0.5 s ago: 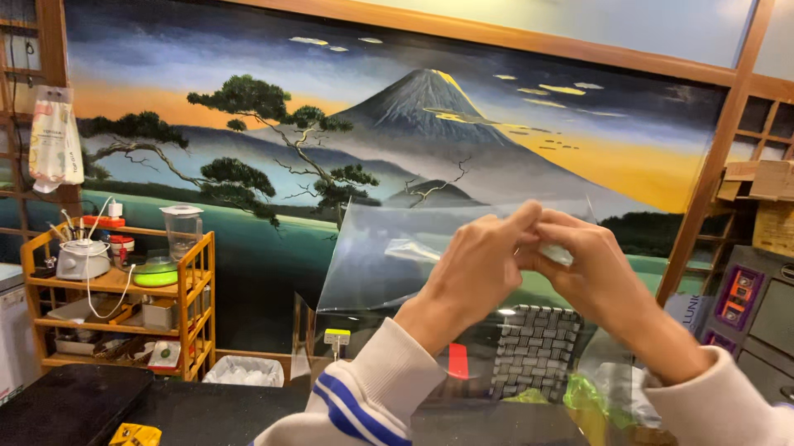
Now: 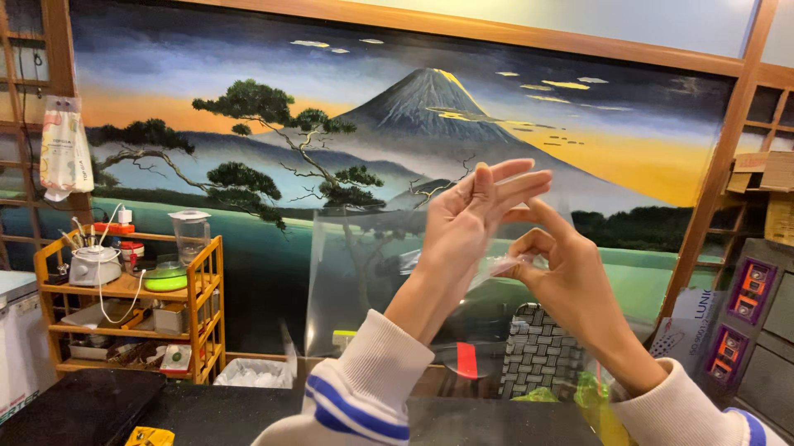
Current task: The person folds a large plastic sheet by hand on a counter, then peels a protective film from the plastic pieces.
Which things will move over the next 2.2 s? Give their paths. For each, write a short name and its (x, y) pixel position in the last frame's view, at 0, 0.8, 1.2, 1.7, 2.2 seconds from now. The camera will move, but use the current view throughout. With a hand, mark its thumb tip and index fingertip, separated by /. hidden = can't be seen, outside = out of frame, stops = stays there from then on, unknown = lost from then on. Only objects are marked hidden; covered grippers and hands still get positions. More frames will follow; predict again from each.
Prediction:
clear plastic sheet: (440, 322) (421, 316) (477, 339) (483, 335) (517, 312)
thin crinkled protective film: (502, 266) (492, 272) (500, 280) (531, 316) (516, 318)
left hand: (487, 175)/(527, 166) (482, 186)/(522, 183) (402, 294)/(346, 240) (433, 346)/(411, 334) (430, 321)/(405, 314)
right hand: (491, 276)/(516, 196) (474, 282)/(484, 244) (538, 275)/(525, 271) (560, 296)/(563, 316) (534, 332)/(555, 326)

